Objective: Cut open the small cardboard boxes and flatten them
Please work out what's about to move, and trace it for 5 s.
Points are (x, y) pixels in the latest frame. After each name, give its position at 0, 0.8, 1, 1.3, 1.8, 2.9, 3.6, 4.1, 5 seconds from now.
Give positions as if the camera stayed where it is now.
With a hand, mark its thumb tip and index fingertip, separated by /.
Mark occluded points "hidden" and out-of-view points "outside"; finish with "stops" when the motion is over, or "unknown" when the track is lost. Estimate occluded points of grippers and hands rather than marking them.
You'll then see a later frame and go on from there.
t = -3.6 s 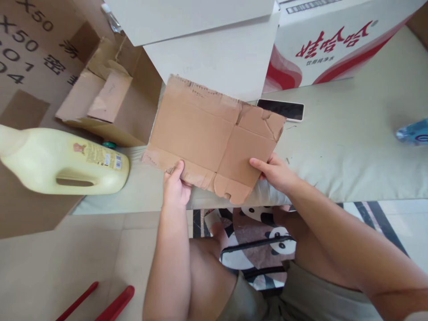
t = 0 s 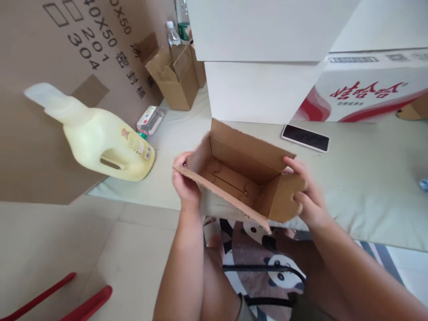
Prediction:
small brown cardboard box with serrated flaps: (237, 176) (227, 169) (231, 163) (235, 154) (217, 185) (232, 189) stops
white utility knife: (278, 176) (278, 176) (278, 176) (278, 176) (278, 176) (353, 211) (326, 218) (328, 223) (307, 247)
left hand: (175, 168)/(193, 157) (186, 160)/(191, 154) unknown
right hand: (286, 188)/(282, 159) (279, 175)/(270, 163) unknown

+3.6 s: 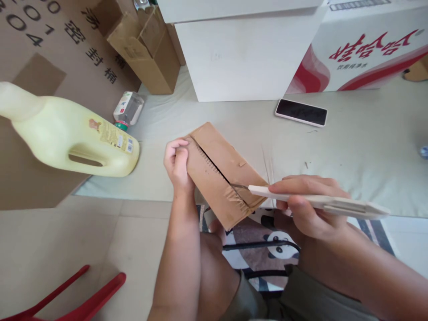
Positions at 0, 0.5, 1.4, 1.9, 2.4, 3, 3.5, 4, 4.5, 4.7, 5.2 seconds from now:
white utility knife: (318, 202) (319, 207) (294, 236) (304, 236) (282, 162) (263, 154) stops
right hand: (284, 197)/(267, 195) (306, 206)/(282, 202) (272, 222)/(270, 236) (278, 221)/(282, 238) (268, 157)/(270, 153) (250, 174)/(238, 166) (257, 179)/(244, 172) (255, 186)/(238, 176) (255, 186)/(235, 176) (255, 187)/(235, 179) (256, 188)/(239, 182)

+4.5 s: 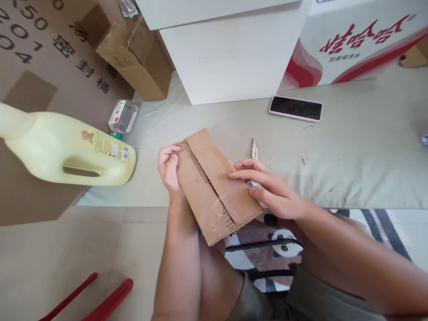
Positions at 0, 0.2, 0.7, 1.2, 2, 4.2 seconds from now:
small brown cardboard box with serrated flaps: (217, 185) (217, 186) (217, 187) (217, 187) (217, 187) (225, 159)
left hand: (177, 153)/(180, 152) (177, 153)/(179, 153) (177, 154)/(180, 153) (177, 154)/(180, 153) (177, 153)/(180, 153) (188, 154)/(187, 158)
right hand: (248, 189)/(228, 180) (249, 190)/(228, 184) (249, 190)/(232, 186) (249, 190)/(232, 186) (249, 190)/(231, 185) (242, 184)/(239, 158)

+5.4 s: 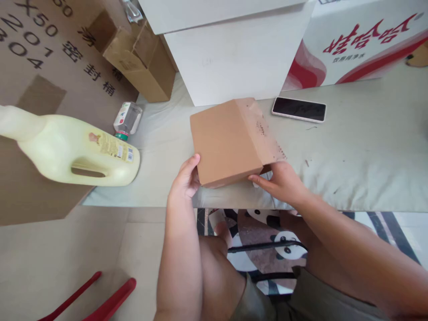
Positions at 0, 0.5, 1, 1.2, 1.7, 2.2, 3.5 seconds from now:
small brown cardboard box with serrated flaps: (231, 144) (233, 141) (226, 131) (222, 126) (228, 143) (224, 145) (224, 155)
left hand: (200, 153)/(205, 155) (200, 153)/(198, 153) (192, 154)/(177, 144) (175, 151)/(170, 148) (177, 146)/(194, 145) (168, 146)/(186, 143) unknown
right hand: (249, 175)/(254, 171) (269, 155)/(261, 161) (267, 159)/(255, 159) (269, 160)/(257, 162) (278, 158)/(268, 164) (278, 159)/(267, 160) (281, 150)/(274, 153)

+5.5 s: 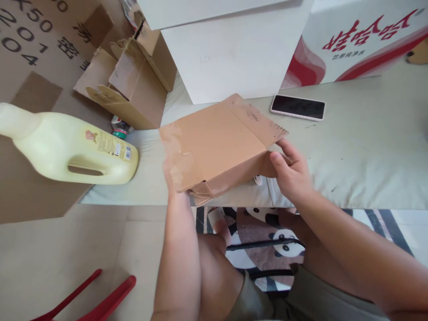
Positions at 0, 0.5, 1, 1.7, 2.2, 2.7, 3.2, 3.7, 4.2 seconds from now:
small brown cardboard box with serrated flaps: (221, 150) (230, 161) (219, 153) (223, 156) hidden outside hidden hidden hidden
small brown cardboard box with scalloped flaps: (124, 88) (124, 88) (124, 88) (124, 88) (124, 88) (124, 88) (124, 88) (124, 88) (146, 132)
right hand: (269, 152)/(265, 142) (291, 156)/(275, 147) (280, 143)/(278, 147) (289, 154)/(283, 157) unknown

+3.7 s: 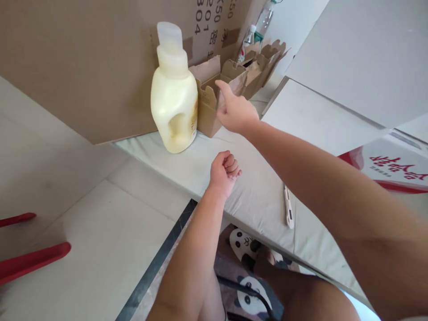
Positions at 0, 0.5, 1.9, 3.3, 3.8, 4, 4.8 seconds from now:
small brown cardboard box with scalloped flaps: (215, 96) (263, 133) (261, 184) (263, 180) (258, 181) (258, 181) (261, 185)
white utility knife: (289, 207) (289, 207) (289, 207) (289, 207) (297, 190) (295, 192) (357, 211)
left hand: (230, 153)/(223, 168) (206, 156)/(209, 164) (243, 154)/(251, 152) (259, 156)/(252, 149) (257, 156)/(250, 151) stops
right hand: (224, 117)/(219, 94) (281, 155)/(292, 146) (337, 205)/(315, 190) (311, 222)/(305, 212) (298, 200)/(295, 189) (297, 202)/(289, 194) (353, 211)/(363, 193)

